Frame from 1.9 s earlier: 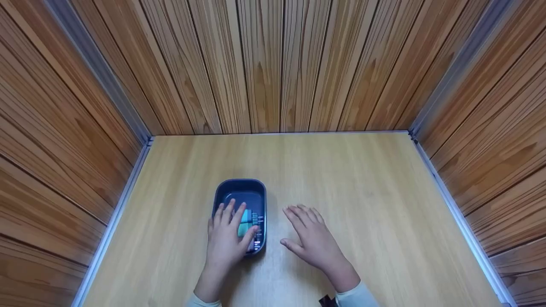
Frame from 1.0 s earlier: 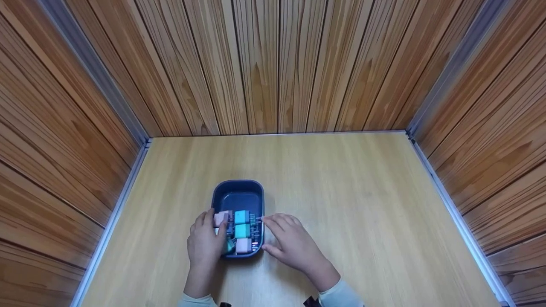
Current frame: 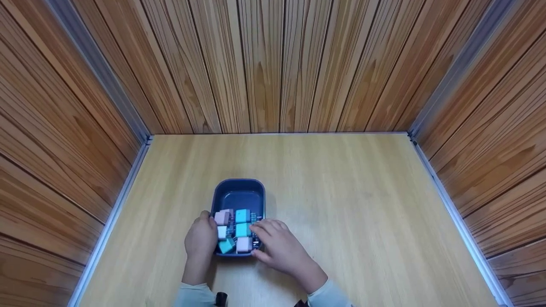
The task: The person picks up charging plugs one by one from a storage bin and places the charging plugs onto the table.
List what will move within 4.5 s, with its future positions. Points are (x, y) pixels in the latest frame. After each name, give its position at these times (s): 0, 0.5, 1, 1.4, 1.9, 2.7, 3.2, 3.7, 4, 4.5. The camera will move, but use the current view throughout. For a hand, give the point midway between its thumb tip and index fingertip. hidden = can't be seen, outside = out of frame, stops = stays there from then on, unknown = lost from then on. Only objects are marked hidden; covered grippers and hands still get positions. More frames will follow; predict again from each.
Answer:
right hand: (254, 239) (253, 236) (246, 223) (243, 216) (240, 211) (240, 215) (240, 215) (240, 216) (239, 215) (241, 209)

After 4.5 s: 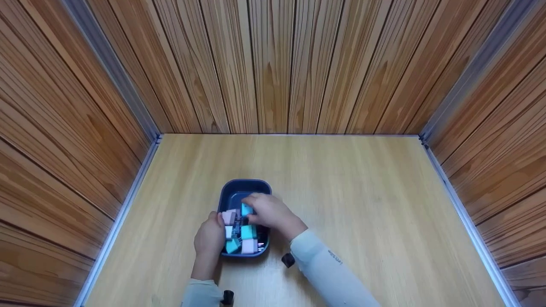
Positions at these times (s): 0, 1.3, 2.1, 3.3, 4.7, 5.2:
light blue charging plug: (247, 209) (270, 194) (277, 191) (273, 198) (278, 197) (278, 197)
right hand: (247, 209) (272, 192) (281, 189) (276, 195) (285, 189) (276, 188)

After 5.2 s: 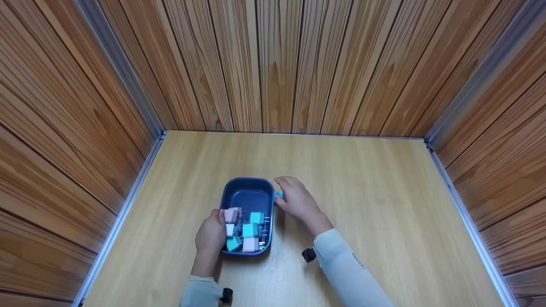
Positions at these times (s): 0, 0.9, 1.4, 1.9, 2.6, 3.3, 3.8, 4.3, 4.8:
right hand: (279, 187) (257, 208) (252, 220) (250, 226) stops

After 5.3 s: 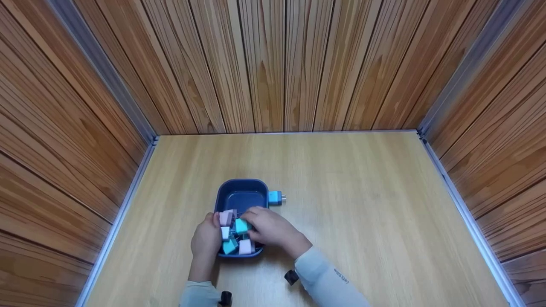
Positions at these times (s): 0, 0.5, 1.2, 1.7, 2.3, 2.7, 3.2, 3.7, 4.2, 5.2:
mint green charging plug: (241, 225) (246, 221) (259, 215) (263, 212) (272, 205) (276, 204) (276, 206) stops
right hand: (246, 226) (252, 221) (264, 216) (268, 211) (277, 204) (282, 203) (283, 204) (280, 205) stops

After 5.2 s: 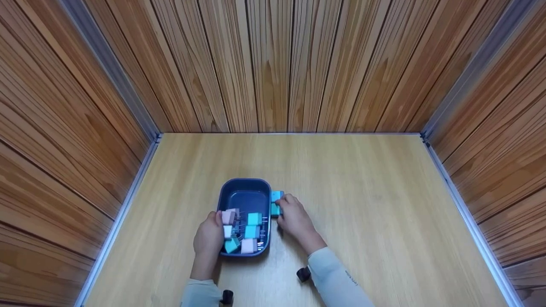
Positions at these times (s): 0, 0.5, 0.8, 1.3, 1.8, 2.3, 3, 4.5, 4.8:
right hand: (282, 208) (283, 208) (283, 208) (283, 208) (283, 208) (284, 207) (282, 205) (255, 231) (253, 234)

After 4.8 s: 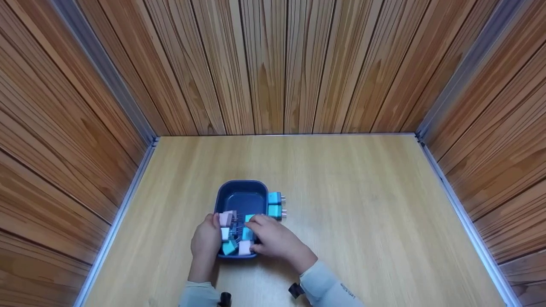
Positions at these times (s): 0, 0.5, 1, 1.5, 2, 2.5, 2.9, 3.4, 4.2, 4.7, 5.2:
pale pink charging plug: (245, 247) (245, 247) (244, 247) (244, 245) (244, 245) (244, 243) (244, 237) (247, 233) (263, 221) (272, 218) (275, 219)
right hand: (250, 236) (248, 241) (247, 246) (247, 245) (247, 245) (246, 244) (246, 237) (248, 232) (264, 221) (273, 218) (277, 217)

